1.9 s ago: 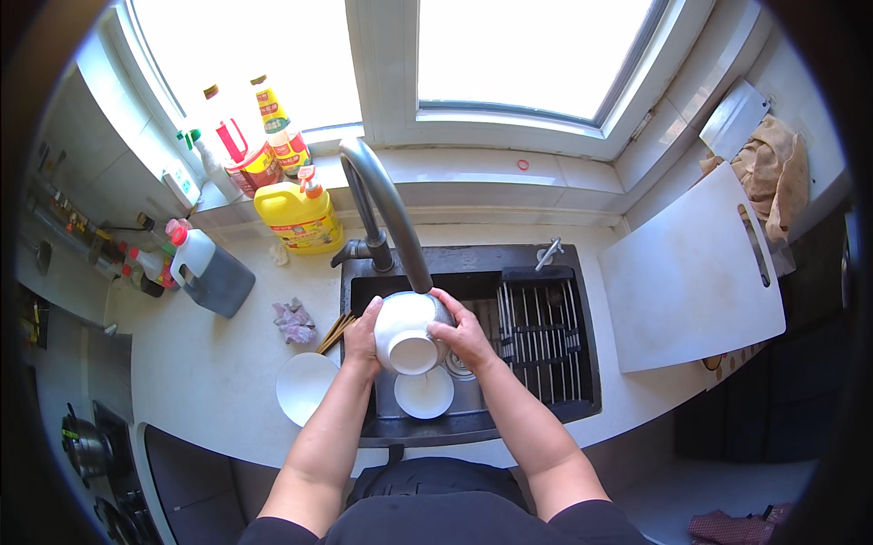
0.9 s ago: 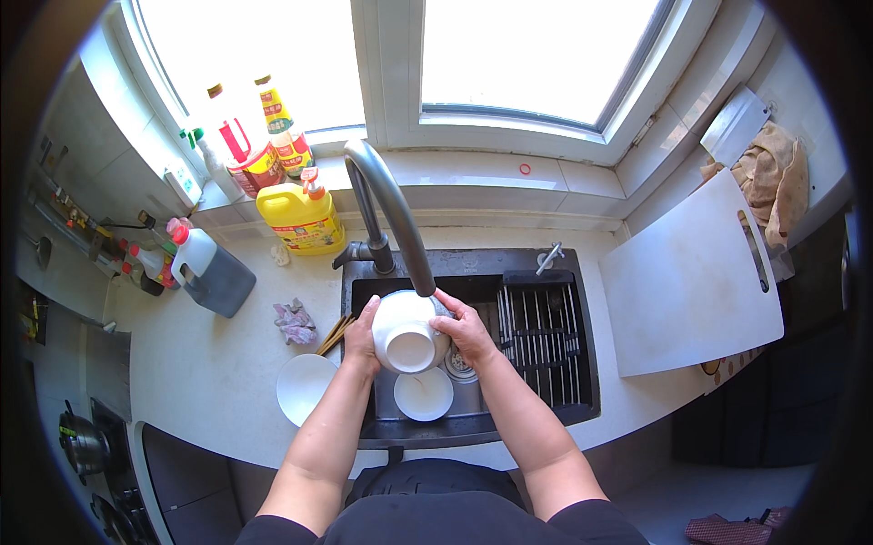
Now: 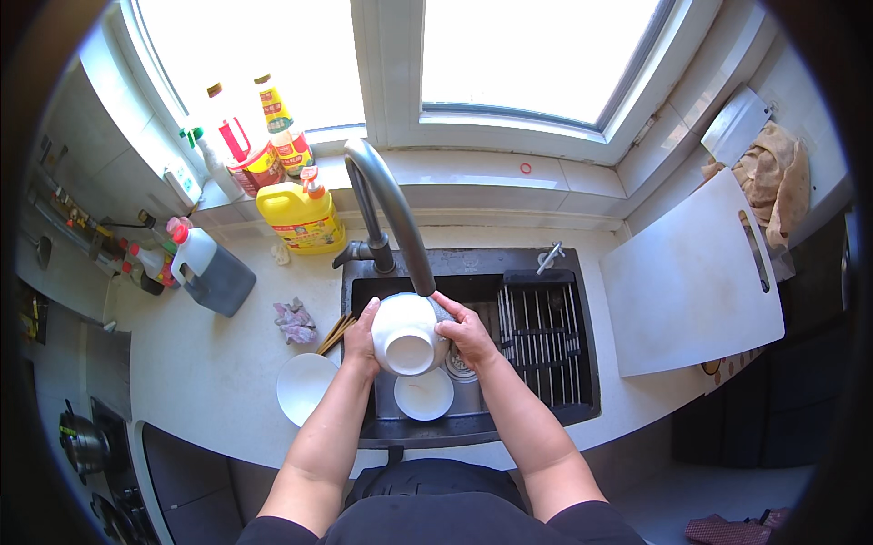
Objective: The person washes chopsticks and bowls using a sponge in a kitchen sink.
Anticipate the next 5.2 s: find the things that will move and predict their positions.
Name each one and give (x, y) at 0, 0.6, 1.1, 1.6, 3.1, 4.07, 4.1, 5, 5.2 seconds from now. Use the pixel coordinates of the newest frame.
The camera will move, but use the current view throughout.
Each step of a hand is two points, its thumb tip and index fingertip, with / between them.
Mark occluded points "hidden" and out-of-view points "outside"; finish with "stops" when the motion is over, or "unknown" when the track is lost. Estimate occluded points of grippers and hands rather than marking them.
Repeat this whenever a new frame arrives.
gray dishwashing sponge cloth: hidden (441, 310) (431, 304) (444, 305) (453, 299) (441, 311) (442, 310) (443, 297) (422, 306)
left hand: (372, 301)/(389, 305) (372, 301)/(388, 306) (396, 312)/(394, 330) (381, 307)/(388, 320) (389, 292)/(392, 312) (399, 296)/(395, 318) (398, 295)/(395, 318) (382, 292)/(391, 308) (386, 297)/(389, 322)
right hand: (436, 326)/(431, 290) (435, 323)/(434, 294) (427, 317)/(424, 296) (442, 308)/(434, 300) (443, 311)/(443, 294) (433, 325)/(433, 294) (432, 325)/(433, 294) (438, 326)/(444, 292) (401, 342)/(410, 302)

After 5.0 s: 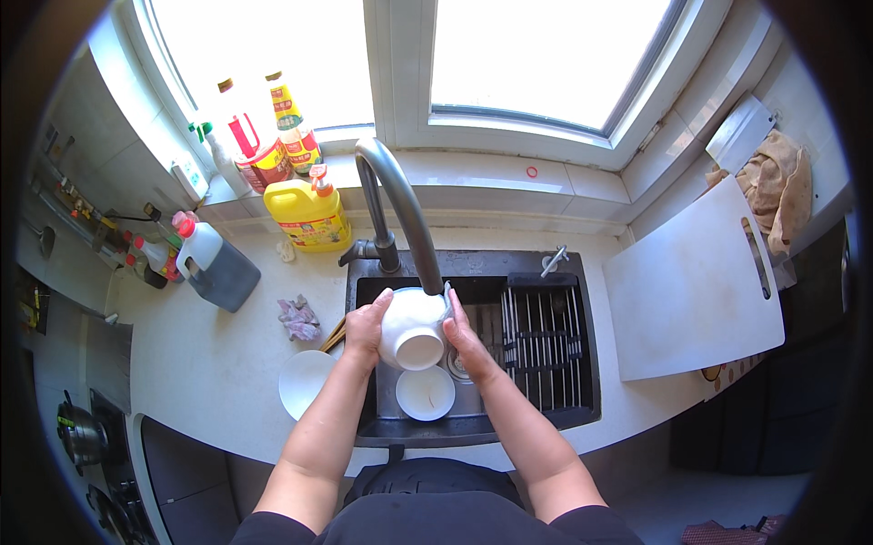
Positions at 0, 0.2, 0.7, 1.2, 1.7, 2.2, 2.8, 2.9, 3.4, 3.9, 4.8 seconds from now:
white ceramic bowl: (406, 322) (407, 322) (411, 335) (406, 334) (411, 326) (417, 317) (431, 311) (436, 313) (425, 307) (421, 325) (413, 346)
gray dishwashing sponge cloth: (447, 297) (427, 306) (442, 302) (433, 304) (443, 319) (452, 333) (466, 342) (470, 346) (456, 342) (425, 359) (445, 341)
left hand: (387, 291)/(396, 307) (391, 296)/(394, 321) (364, 308)/(379, 334) (385, 307)/(386, 336) (366, 302)/(393, 298) (392, 302)/(412, 293) (427, 329)/(389, 291) (439, 347)/(390, 294) (435, 338)/(380, 299) (417, 330)/(413, 327) (382, 338)/(401, 325)
right hand: (442, 325)/(449, 292) (405, 341)/(415, 302) (442, 310)/(437, 293) (415, 310)/(442, 288) (462, 301)/(441, 305) (452, 294)/(437, 294) (478, 299)/(456, 296) (482, 302)/(459, 299) (460, 304)/(450, 297) (411, 370)/(413, 352) (448, 362)/(443, 361)

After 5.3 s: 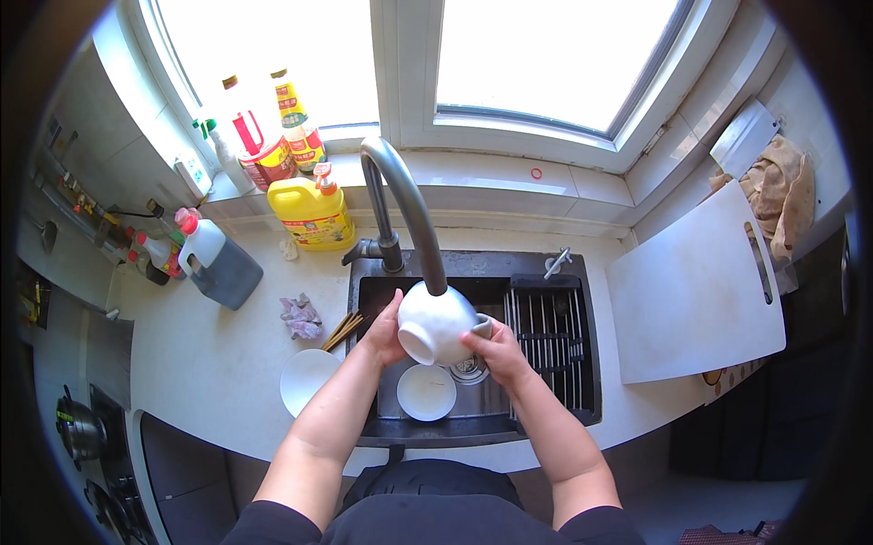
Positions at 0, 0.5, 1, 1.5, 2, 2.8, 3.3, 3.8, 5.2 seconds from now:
white ceramic bowl: (436, 324) (428, 330) (427, 318) (385, 344) (317, 376) (311, 383) stops
white ceramic bowl: (427, 392) (427, 392) (427, 392) (427, 392) (427, 392) (425, 387) (429, 393) (449, 387) (430, 346)
gray dishwashing sponge cloth: (482, 328) (466, 353) (459, 302) (450, 358) (428, 405) (418, 403) (431, 401) (456, 359) (413, 365)
left hand: (401, 290)/(433, 297) (388, 321)/(409, 317) (417, 318)/(421, 311) (378, 377)/(381, 366) (342, 416)/(344, 408) (404, 406)/(399, 388) (407, 404)/(406, 402) (420, 377)/(425, 400) (413, 346)/(402, 328)
right hand: (463, 340)/(458, 329) (469, 318)/(443, 322) (453, 310)/(446, 300) (448, 352)/(454, 359) (430, 408)/(434, 401) (420, 402)/(418, 397) (446, 418)/(443, 417) (454, 386)/(447, 378) (407, 371)/(409, 365)

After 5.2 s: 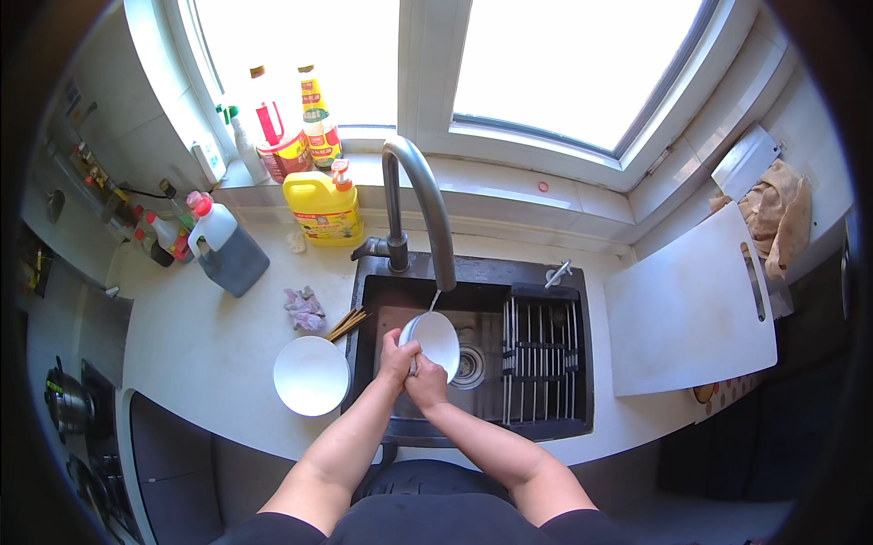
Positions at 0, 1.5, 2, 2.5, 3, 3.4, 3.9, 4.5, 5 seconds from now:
white ceramic bowl: (431, 346) (424, 339) (430, 333) (427, 326) (425, 330) (422, 328) (420, 345) (428, 325) (440, 328)
gray dishwashing sponge cloth: (413, 364) (410, 355) (417, 353) (419, 350) (434, 337) (413, 350) (453, 352) (460, 318) (449, 315)
left hand: (415, 345)/(405, 328) (394, 340)/(397, 323) (408, 343)/(402, 324) (409, 338)/(406, 321) (401, 326)/(408, 317) (395, 335)/(398, 314) (398, 309)/(428, 315) (399, 302)/(406, 320) (414, 313)/(418, 329)
right hand: (407, 369)/(409, 363) (422, 380)/(411, 367) (417, 373)/(407, 358) (421, 365)/(414, 355) (444, 357)/(439, 350) (429, 369)/(419, 360) (439, 369)/(445, 358) (456, 320)/(454, 311) (467, 308)/(458, 304)

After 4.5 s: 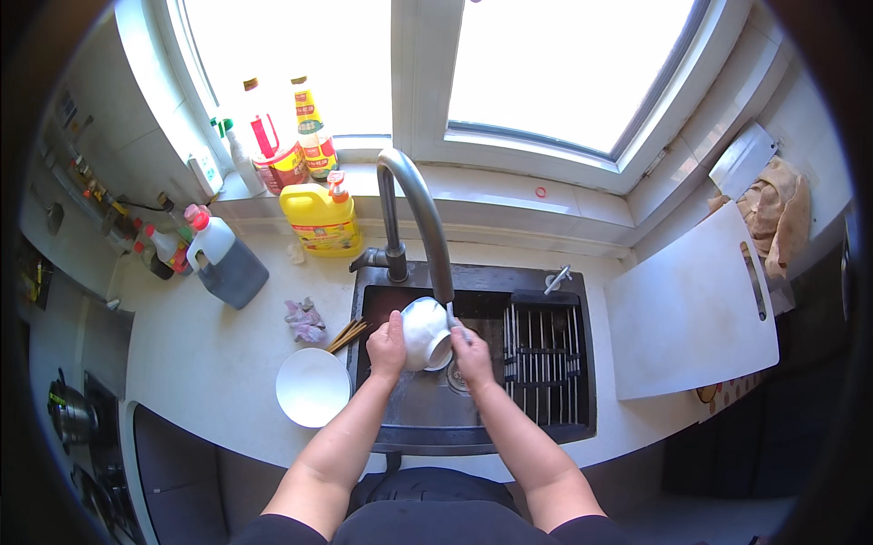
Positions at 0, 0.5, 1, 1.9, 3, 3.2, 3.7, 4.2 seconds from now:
white ceramic bowl: (426, 335) (438, 338) (424, 334) (410, 323) (425, 348) (416, 341) (431, 329) (443, 318)
gray dishwashing sponge cloth: (457, 327) (446, 324) (423, 319) (424, 330) (428, 304) (460, 338) (460, 342) (459, 346)
left hand: (396, 314)/(403, 330) (410, 325)/(415, 339) (402, 324)/(411, 338) (407, 319)/(417, 315) (395, 315)/(412, 332) (378, 301)/(409, 310) (391, 314)/(416, 313) (444, 332)/(401, 308)
right hand: (454, 329)/(451, 319) (464, 316)/(455, 313) (420, 319)/(447, 298) (424, 322)/(440, 303) (436, 302)/(431, 299) (455, 301)/(429, 311) (475, 311)/(454, 307) (486, 314)/(466, 309)

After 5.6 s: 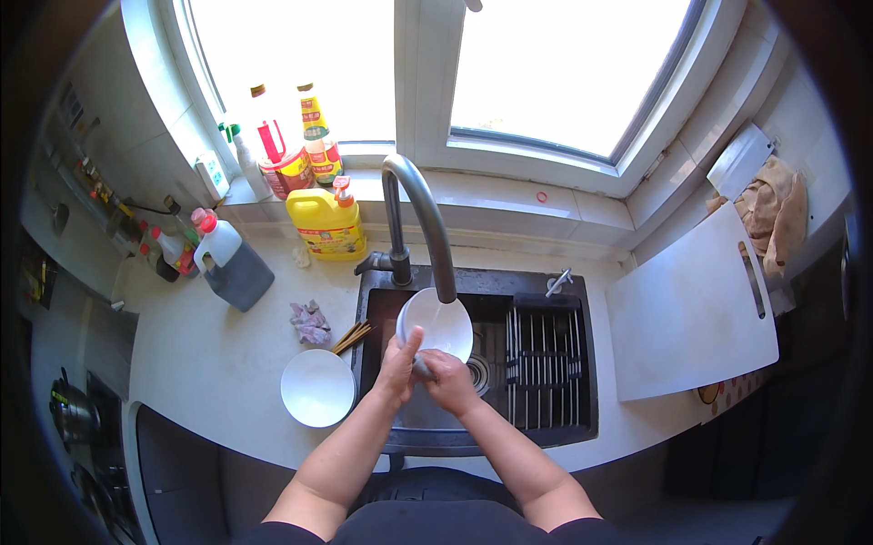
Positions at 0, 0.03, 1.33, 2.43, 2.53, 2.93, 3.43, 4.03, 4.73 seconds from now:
white ceramic bowl: (435, 328) (434, 332) (419, 343) (432, 324) (430, 322) (424, 327) (414, 345) (425, 354) (400, 373)
gray dishwashing sponge cloth: (421, 364) (417, 370) (420, 378) (461, 332) (459, 331) (427, 352) (430, 374) (442, 392) (456, 347)
left hand: (413, 330)/(421, 331) (412, 333)/(417, 330) (397, 356)/(400, 331) (404, 317)/(408, 312) (408, 317)/(402, 310) (420, 329)/(406, 320) (388, 347)/(403, 333) (394, 338)/(418, 335) (377, 374)/(384, 356)
right hand: (420, 376)/(416, 355) (418, 378)/(411, 355) (428, 383)/(417, 371) (460, 307)/(446, 310) (458, 305)/(445, 307) (415, 358)/(416, 353) (431, 382)/(425, 377) (440, 395)/(443, 384) (448, 350)/(444, 343)

